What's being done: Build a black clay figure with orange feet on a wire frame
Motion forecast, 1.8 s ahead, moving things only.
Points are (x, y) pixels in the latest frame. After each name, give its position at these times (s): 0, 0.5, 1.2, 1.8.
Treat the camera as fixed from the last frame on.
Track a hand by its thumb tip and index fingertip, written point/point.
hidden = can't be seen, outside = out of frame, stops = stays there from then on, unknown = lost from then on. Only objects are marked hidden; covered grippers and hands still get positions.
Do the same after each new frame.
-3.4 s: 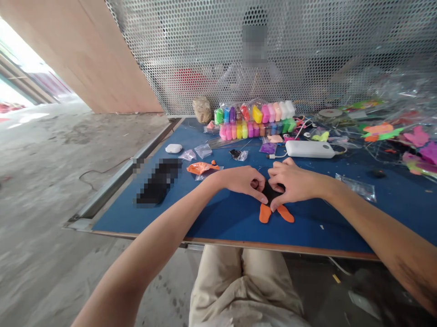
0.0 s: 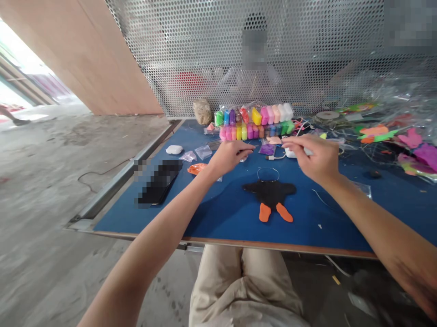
left hand: (254, 153)/(257, 150) (251, 152)/(258, 155) (261, 175)/(262, 174) (253, 193)/(255, 191)
right hand: (290, 147)/(281, 143) (274, 165)/(268, 161) (267, 174)/(264, 173) (266, 177)/(267, 179)

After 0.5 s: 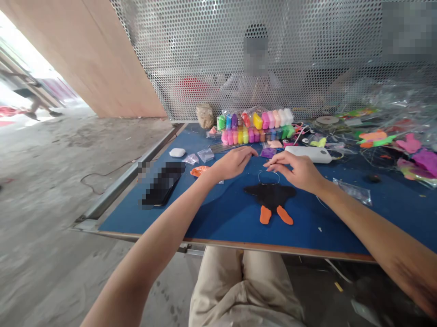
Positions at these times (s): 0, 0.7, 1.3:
left hand: (252, 155)/(259, 158) (262, 178)/(263, 177) (254, 195)/(256, 194)
right hand: (274, 168)/(268, 164) (267, 176)/(264, 176) (266, 180)/(268, 182)

